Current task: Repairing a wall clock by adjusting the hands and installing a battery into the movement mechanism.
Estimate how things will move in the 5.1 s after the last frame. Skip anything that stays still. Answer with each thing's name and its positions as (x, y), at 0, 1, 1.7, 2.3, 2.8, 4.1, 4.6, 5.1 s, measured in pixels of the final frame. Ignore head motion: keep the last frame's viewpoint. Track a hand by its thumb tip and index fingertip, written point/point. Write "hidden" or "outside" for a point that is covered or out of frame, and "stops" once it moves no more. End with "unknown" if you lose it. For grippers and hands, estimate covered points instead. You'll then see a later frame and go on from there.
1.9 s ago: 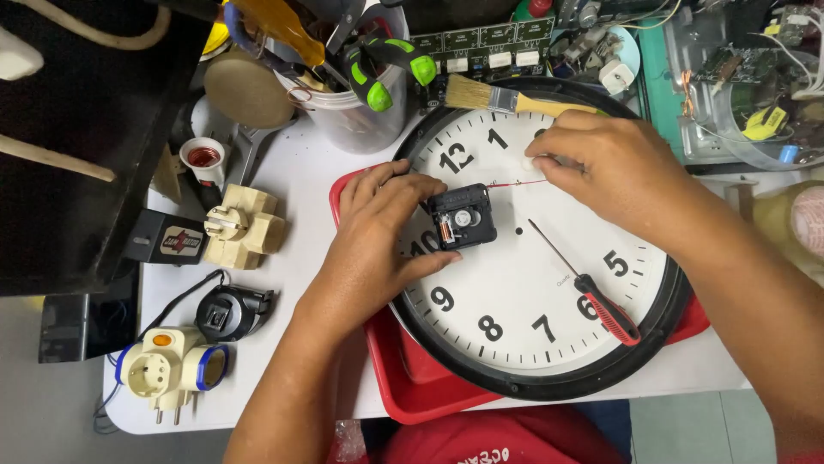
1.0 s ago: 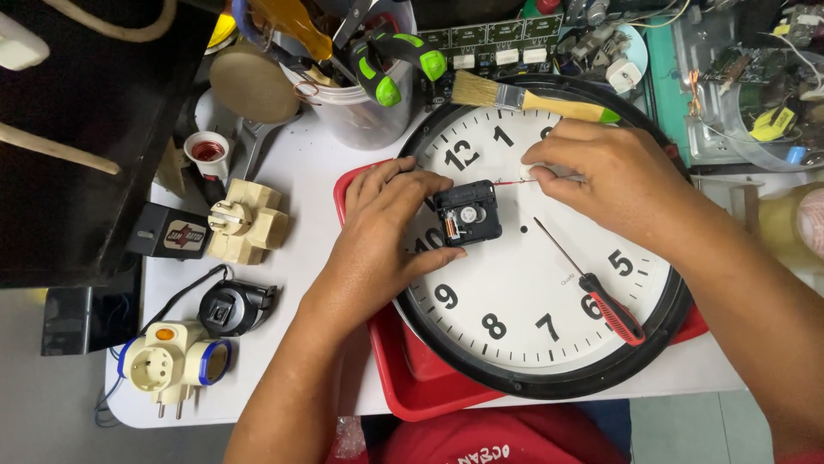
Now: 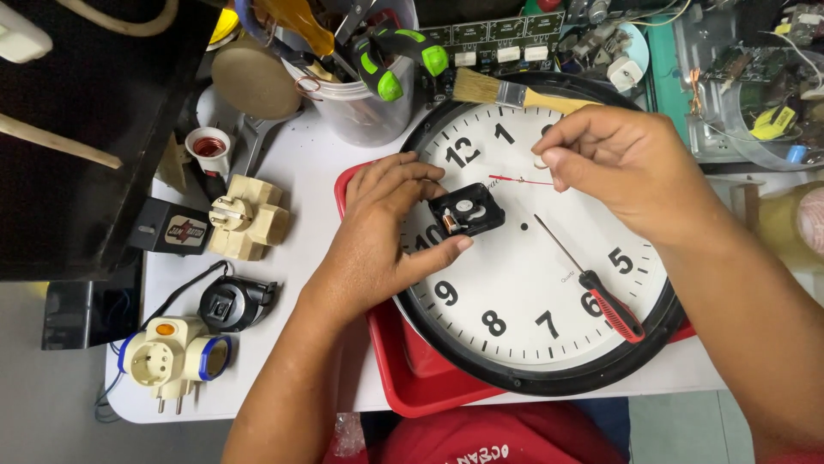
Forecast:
translucent white flat gear: (541, 160) (503, 205) (501, 195) (513, 190) (563, 225) (546, 213) (532, 214) (532, 214)
left hand: (467, 246)/(444, 201) (469, 257)/(447, 187) (468, 255)/(449, 182) (469, 256)/(451, 185) stops
right hand: (549, 156)/(539, 148) (508, 202)/(493, 192) (509, 204)/(492, 185) (525, 192)/(514, 188) (570, 236)/(565, 227) (560, 214)/(552, 210) (500, 164)/(494, 154) (476, 151)/(468, 144)

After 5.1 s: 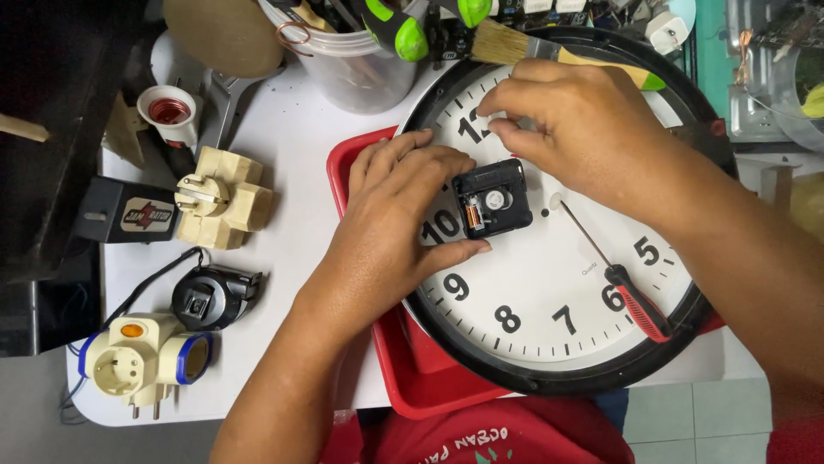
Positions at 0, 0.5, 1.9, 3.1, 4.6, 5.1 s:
small white gear: hidden hidden (479, 199) (561, 151) hidden hidden
right hand: (494, 124)/(484, 116) (497, 121)/(498, 128) (493, 200)/(490, 200) (568, 155)/(550, 147) (502, 208)/(492, 183) (509, 208)/(500, 186)

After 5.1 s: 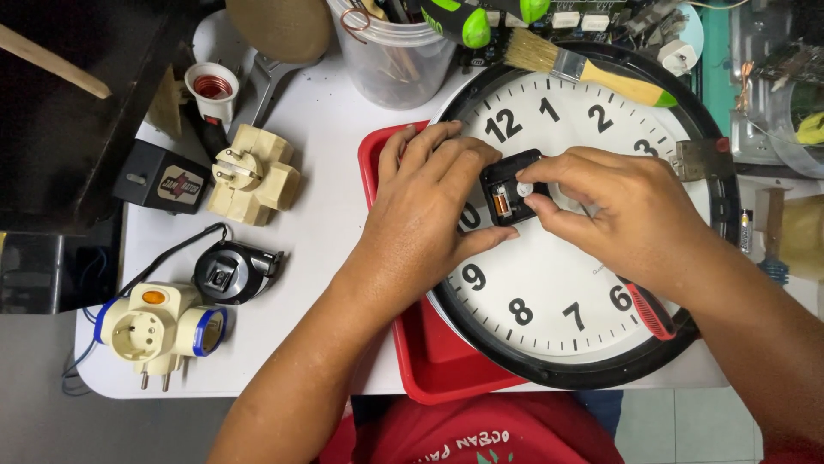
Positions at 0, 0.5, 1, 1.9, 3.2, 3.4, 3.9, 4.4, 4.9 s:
small white gear: hidden hidden hidden hidden (593, 168) (591, 169) (596, 168) (644, 148) (573, 179)
white gear with shaft: (524, 188) (522, 187) (527, 188) (619, 152) hidden hidden hidden hidden hidden
right hand: (532, 202)/(525, 181) (536, 216)/(527, 172) (535, 208)/(531, 178) (627, 160)/(611, 151) (606, 190)/(582, 168) (594, 178)/(575, 168) (600, 177)/(578, 161) (652, 156)/(650, 144) (573, 193)/(572, 180)

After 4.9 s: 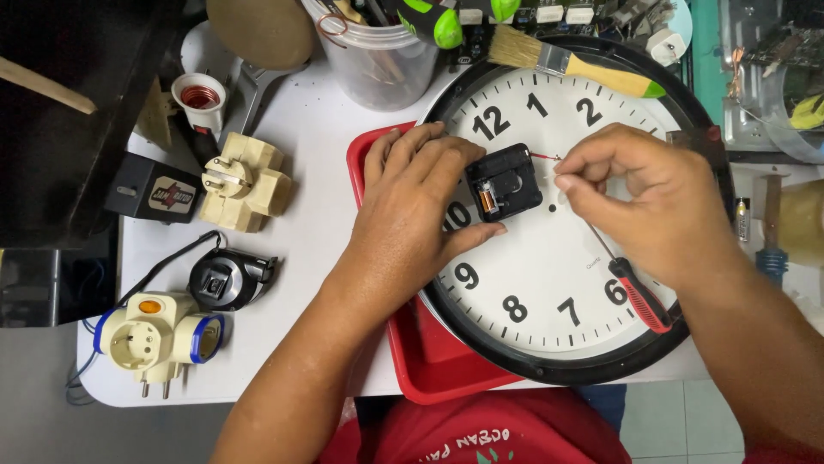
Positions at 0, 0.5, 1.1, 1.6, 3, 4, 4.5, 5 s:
small white gear: (559, 175) (507, 183) (509, 186) (509, 186) (511, 188) (498, 185) stops
right hand: (560, 189)/(558, 176) (522, 188)/(517, 183) (521, 186)/(521, 183) (520, 184)/(516, 184) (519, 191)/(510, 182) (531, 187)/(524, 170) (523, 191)/(513, 168) (531, 194)/(495, 183)

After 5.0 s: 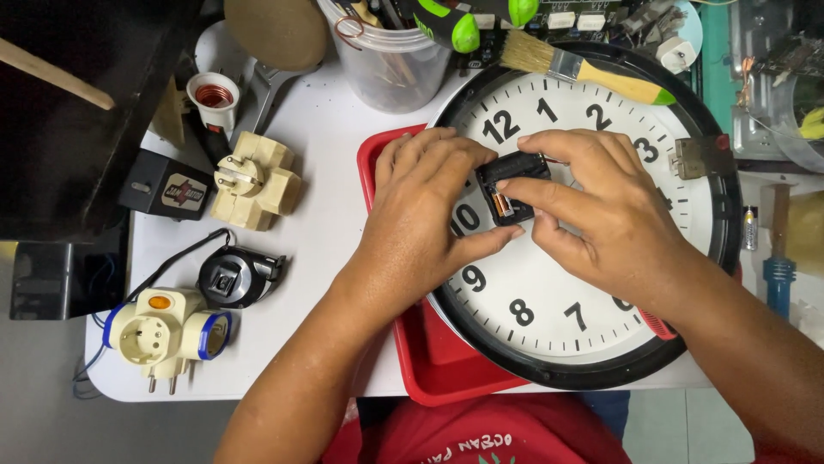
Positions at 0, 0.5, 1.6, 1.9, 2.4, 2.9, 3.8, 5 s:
black clock movement: (512, 187) (510, 188) (531, 194) (533, 196) (529, 209) (528, 210) (529, 209) (529, 195)
small white gear: (506, 187) (505, 191) (520, 192) (522, 193) (518, 207) (517, 208) (518, 207) (517, 193)
left hand: (522, 234)/(492, 161) (522, 235)/(491, 161) (523, 244)/(511, 158) (517, 228)/(511, 159) (508, 214)/(505, 179) (508, 214)/(502, 183) (501, 210)/(503, 180) (525, 244)/(514, 162)
right hand: (540, 198)/(505, 187) (521, 186)/(505, 181) (544, 239)/(530, 151) (540, 242)/(533, 156) (538, 255)/(531, 170) (536, 258)/(528, 173) (533, 255)/(529, 172) (545, 252)/(555, 130)

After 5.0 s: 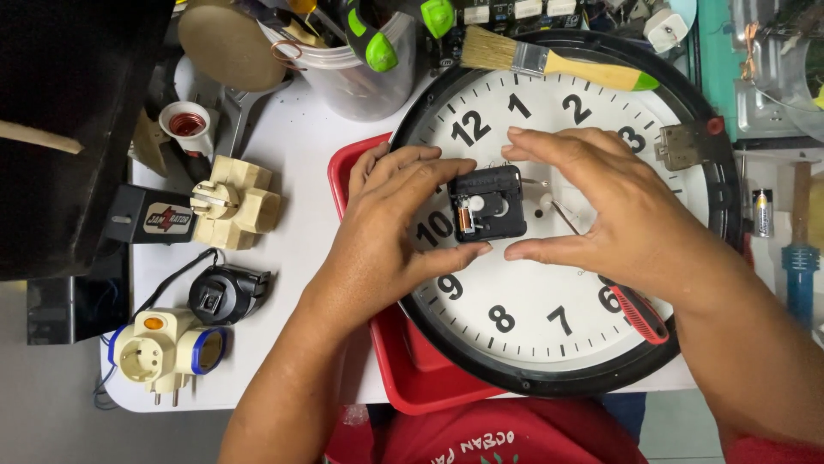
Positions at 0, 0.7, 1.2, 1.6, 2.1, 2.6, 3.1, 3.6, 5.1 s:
black clock movement: (488, 204) (471, 186) (471, 186) (470, 190) (469, 192) (471, 192) stops
translucent white flat gear: (547, 202) (547, 202) (546, 200) (546, 198) (591, 168) (592, 165) (579, 164) (546, 177) (542, 192)
small white gear: (475, 202) (459, 185) (458, 186) (457, 188) (454, 189) (457, 191) stops
left hand: (487, 254)/(470, 170) (475, 231)/(452, 149) (475, 233)/(453, 152) (476, 236)/(453, 159) (472, 236)/(449, 161) (478, 240)/(451, 162) stops
right hand: (514, 259)/(512, 133) (615, 196)/(600, 160) (556, 210)/(534, 193) (549, 204)/(549, 196) (606, 163)/(585, 160) (602, 161)/(587, 156) (593, 176)/(576, 152) (557, 182)/(543, 163) (550, 198)/(542, 192)

